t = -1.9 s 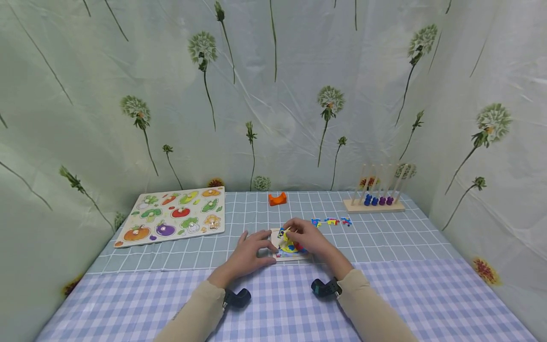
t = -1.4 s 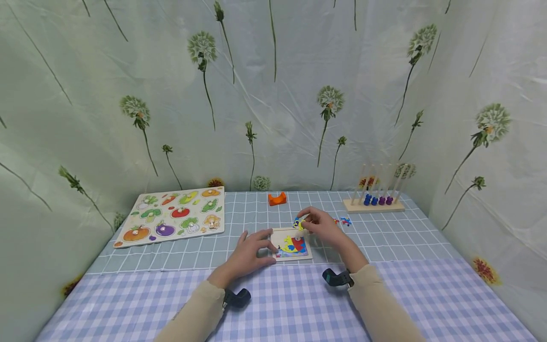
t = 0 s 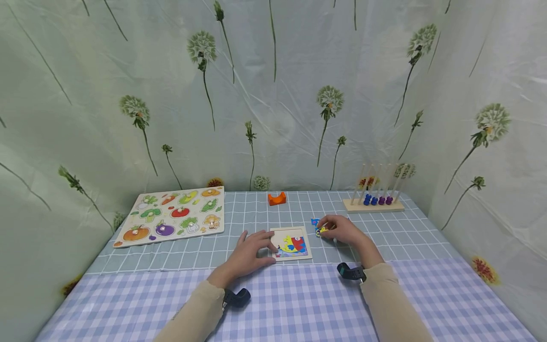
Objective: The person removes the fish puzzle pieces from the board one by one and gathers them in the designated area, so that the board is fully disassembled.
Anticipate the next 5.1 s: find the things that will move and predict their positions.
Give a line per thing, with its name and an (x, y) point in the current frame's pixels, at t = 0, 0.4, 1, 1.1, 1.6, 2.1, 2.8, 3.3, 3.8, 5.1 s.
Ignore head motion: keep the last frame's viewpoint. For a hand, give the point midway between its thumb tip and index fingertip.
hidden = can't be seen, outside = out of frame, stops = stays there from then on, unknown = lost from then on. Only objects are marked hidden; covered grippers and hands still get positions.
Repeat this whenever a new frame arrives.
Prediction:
right hand: (318, 233) (317, 235) (316, 235) (316, 234) (317, 226) (313, 224) (298, 231) (288, 238) stops

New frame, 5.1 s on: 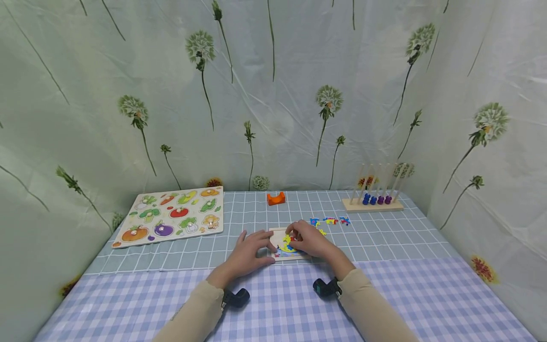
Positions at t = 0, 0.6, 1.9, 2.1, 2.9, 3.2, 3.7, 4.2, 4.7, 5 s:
yellow fish-body puzzle piece: (287, 239) (288, 238) (288, 237) (288, 236) (303, 228) (315, 226) (330, 228) (333, 231) stops
right hand: (285, 241) (286, 239) (287, 237) (286, 237) (302, 226) (315, 223) (330, 226) (333, 230) stops

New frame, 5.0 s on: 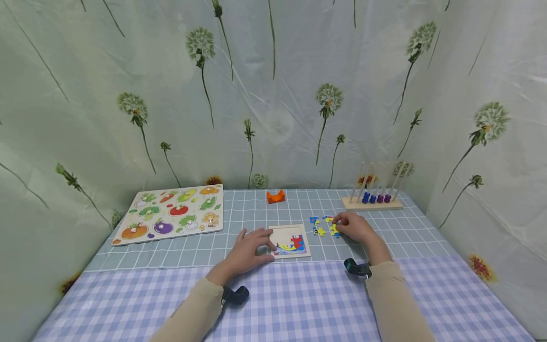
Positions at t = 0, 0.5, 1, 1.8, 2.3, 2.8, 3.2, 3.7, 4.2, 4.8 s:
right hand: (334, 227) (334, 228) (327, 222) (299, 234) (293, 241) (293, 242) (292, 242) (292, 241) (293, 240) (295, 236)

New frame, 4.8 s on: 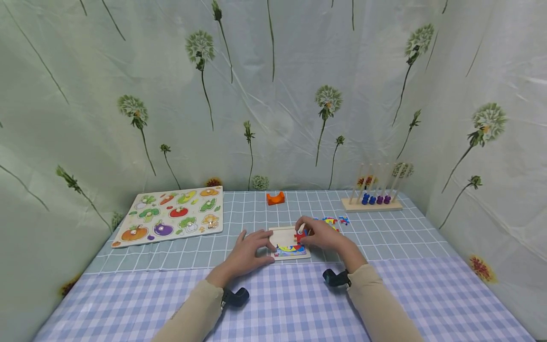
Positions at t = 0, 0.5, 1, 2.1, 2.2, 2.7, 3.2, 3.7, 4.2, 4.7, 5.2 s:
red fish-tail puzzle piece: (300, 237) (313, 226) (331, 220) (346, 228) (346, 229) stops
right hand: (295, 237) (310, 225) (328, 217) (344, 227) (344, 228) (346, 231) (346, 231) (345, 226) (333, 218) (309, 222) (286, 238)

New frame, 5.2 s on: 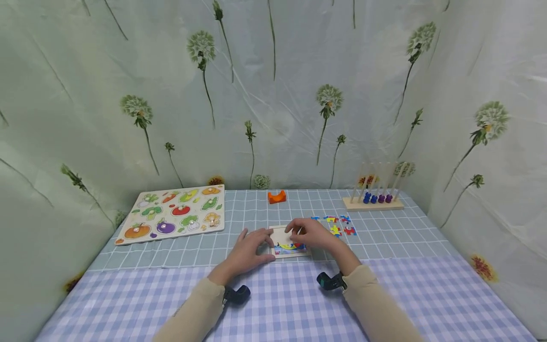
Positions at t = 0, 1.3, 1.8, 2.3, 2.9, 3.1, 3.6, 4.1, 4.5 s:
pink and blue corner puzzle piece: (279, 250) (279, 249) (280, 247) (279, 247) (280, 247) (282, 247) (297, 240) (318, 243) (321, 246)
right hand: (286, 237) (277, 248) (276, 247) (278, 245) (281, 246) (282, 244) (296, 237) (316, 239) (320, 243)

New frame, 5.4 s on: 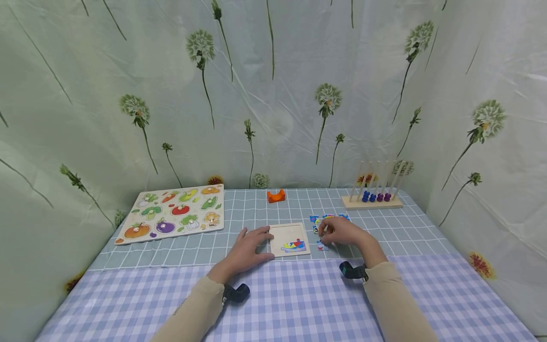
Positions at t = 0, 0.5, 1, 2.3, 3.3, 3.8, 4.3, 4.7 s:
yellow and blue edge puzzle piece: (289, 247) (289, 247) (289, 247) (288, 247) (288, 246) (298, 235) (319, 233) (329, 234)
right hand: (320, 239) (306, 235) (289, 244) (284, 249) (284, 248) (295, 235) (317, 231) (329, 234)

